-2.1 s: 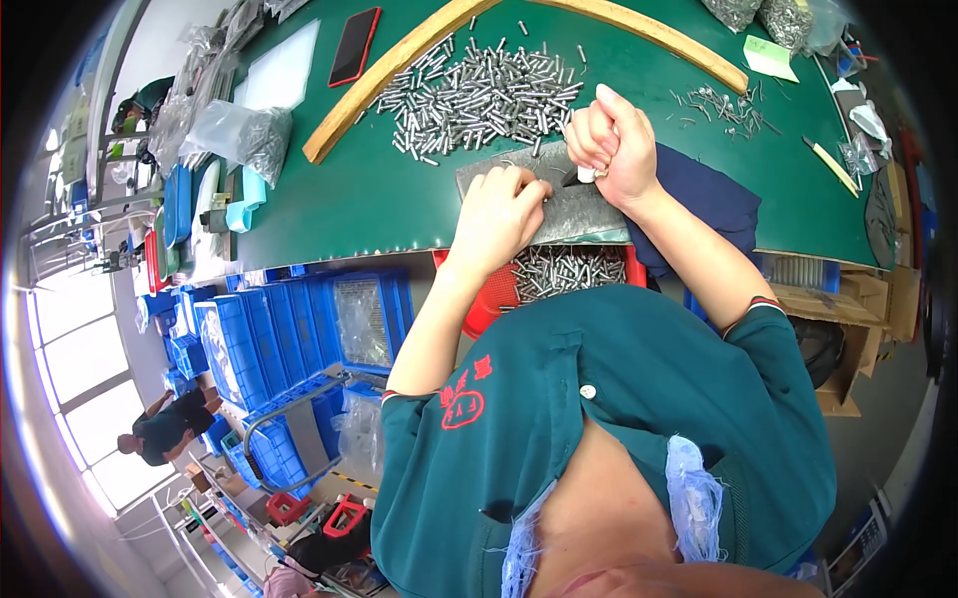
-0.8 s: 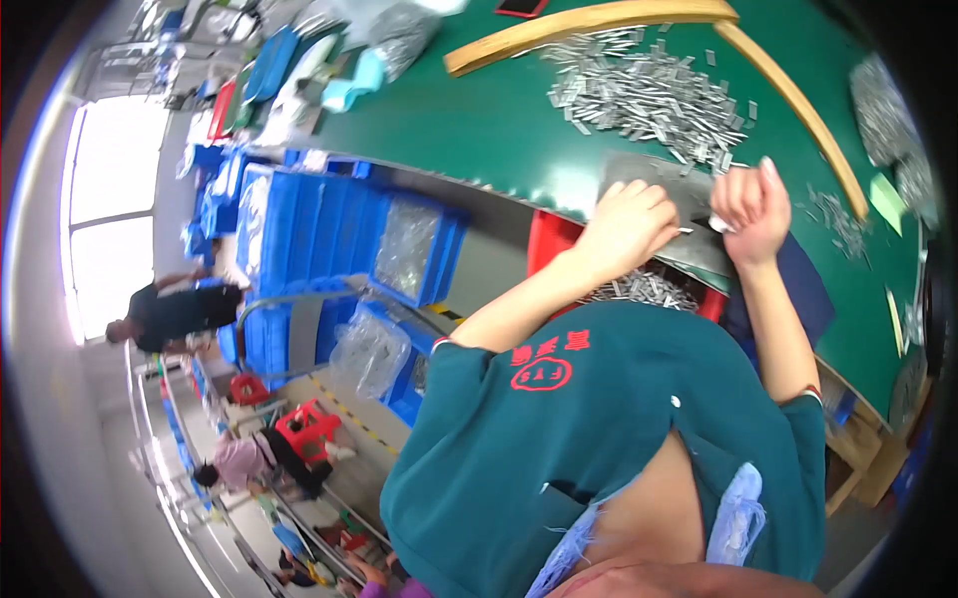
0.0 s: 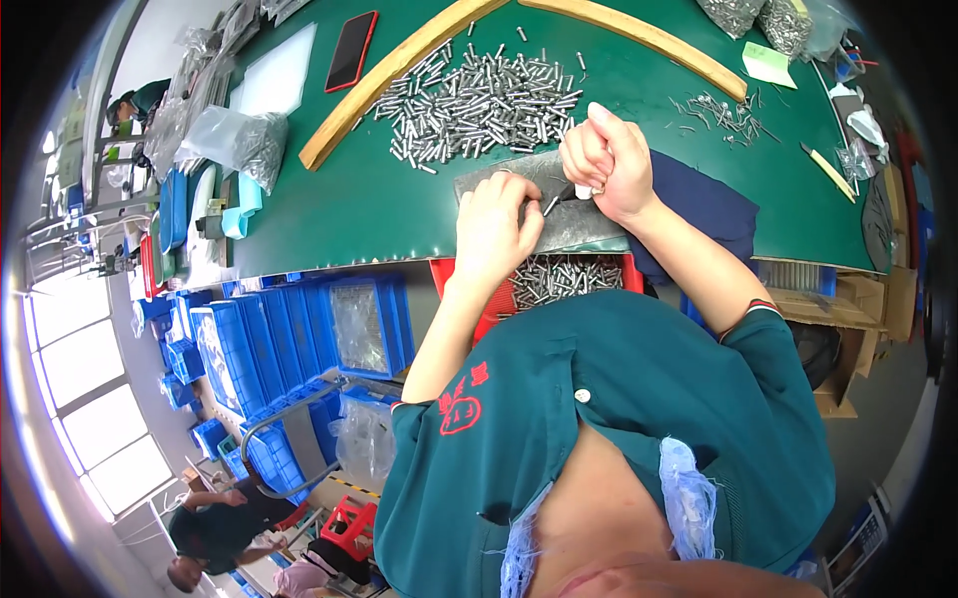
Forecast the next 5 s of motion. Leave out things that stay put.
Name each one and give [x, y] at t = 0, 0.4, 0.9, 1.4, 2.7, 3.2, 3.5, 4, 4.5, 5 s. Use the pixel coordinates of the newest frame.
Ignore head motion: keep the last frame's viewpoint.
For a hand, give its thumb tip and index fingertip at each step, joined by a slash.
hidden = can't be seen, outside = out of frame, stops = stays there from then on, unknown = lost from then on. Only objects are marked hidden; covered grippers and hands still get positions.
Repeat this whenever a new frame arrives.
small metal pin: hidden hidden hidden hidden hidden hidden [519, 153] [543, 205] hidden hidden
left hand: [539, 206]/[533, 198] [553, 219]/[541, 207] [541, 221]/[542, 203] [547, 222]/[544, 208] [536, 221]/[531, 217] [552, 237]/[543, 228] [518, 160]/[513, 154] [536, 212]/[529, 211] [536, 215]/[527, 213] [512, 153]/[510, 143]
right hand: [598, 108]/[614, 167] [593, 110]/[612, 171] [599, 106]/[615, 171] [588, 113]/[604, 172] [595, 119]/[610, 181] [590, 113]/[608, 174] [592, 106]/[611, 169] [593, 111]/[612, 177] [561, 171]/[576, 216] [595, 103]/[612, 165]

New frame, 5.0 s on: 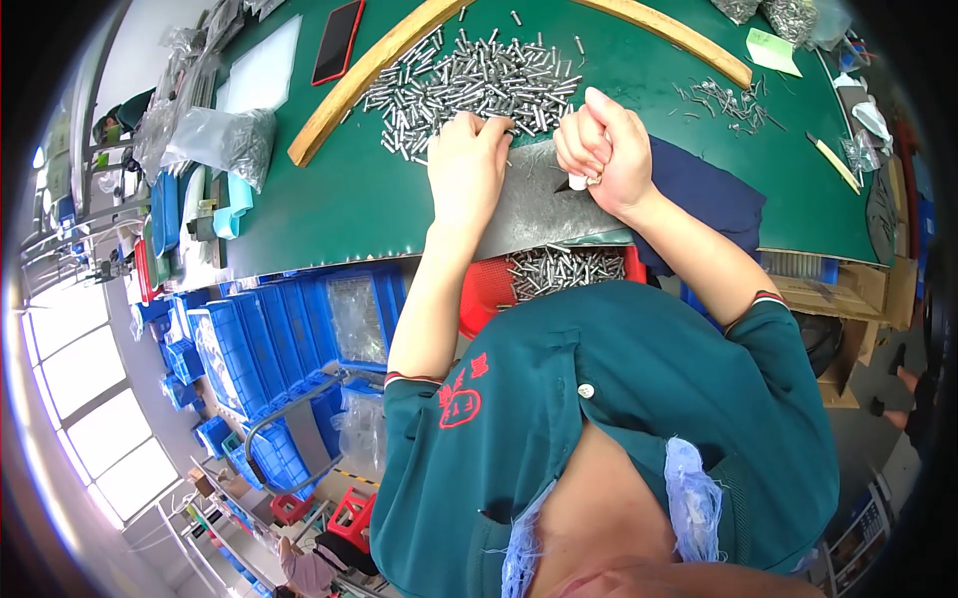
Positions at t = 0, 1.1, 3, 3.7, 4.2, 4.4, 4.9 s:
left hand: [509, 140]/[507, 131] [541, 209]/[531, 209] [535, 210]/[522, 197] [542, 210]/[529, 203] [542, 212]/[527, 208] stops
right hand: [597, 89]/[615, 154] [601, 98]/[621, 166] [591, 96]/[608, 159] [594, 101]/[614, 170] [555, 187]/[568, 219] [585, 100]/[610, 167] [583, 123]/[600, 187]

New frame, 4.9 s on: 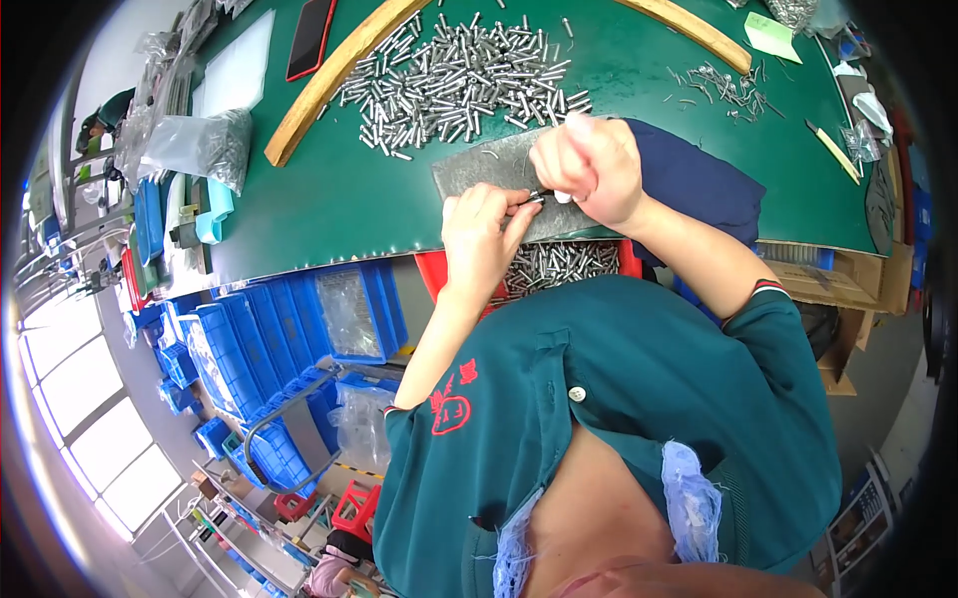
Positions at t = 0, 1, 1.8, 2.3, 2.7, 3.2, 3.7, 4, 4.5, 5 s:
pair of small metal pins: hidden [478, 121] [527, 188] [525, 189] [533, 190] [534, 191] hidden hidden hidden hidden
small metal pin: hidden hidden hidden hidden hidden hidden [476, 133] [520, 191] [514, 200] [528, 204]
left hand: [535, 210]/[522, 202] [484, 126]/[468, 122] [526, 201]/[514, 192] [527, 201]/[514, 198] [529, 205]/[519, 201] [528, 205]/[518, 201] [471, 139]/[460, 142] [513, 194]/[508, 188] [517, 213]/[508, 202] [527, 214]/[512, 214]

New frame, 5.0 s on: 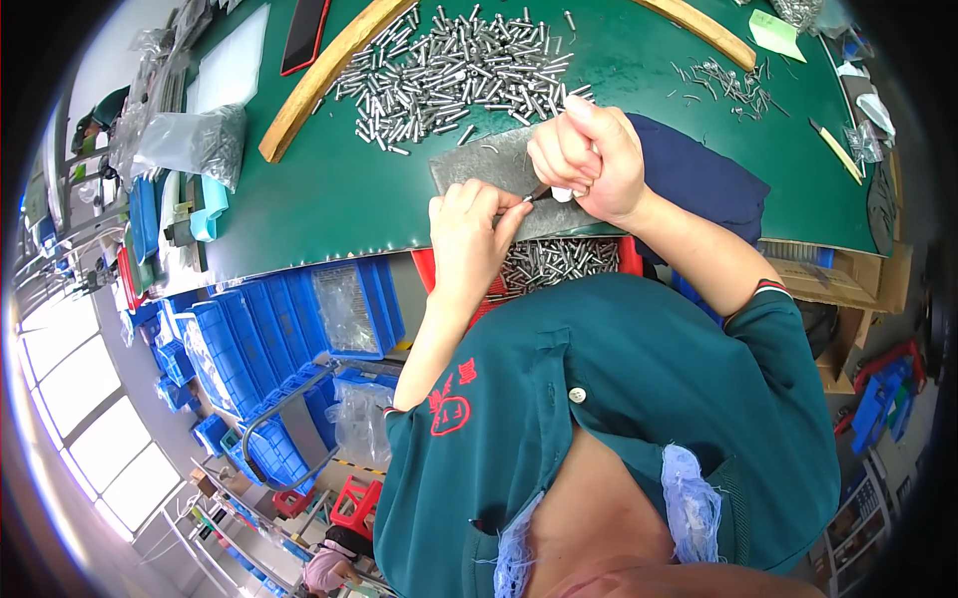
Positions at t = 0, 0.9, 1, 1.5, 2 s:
small metal pin: [465, 135] [470, 134] [497, 158] [529, 193] hidden
left hand: [526, 210]/[511, 209] [472, 144]/[462, 139] [495, 168]/[485, 165] [522, 204]/[513, 203] [544, 241]/[537, 233]
right hand: [580, 96]/[602, 172] [580, 84]/[604, 154] [583, 85]/[606, 157] [593, 89]/[611, 164] [588, 71]/[607, 140]

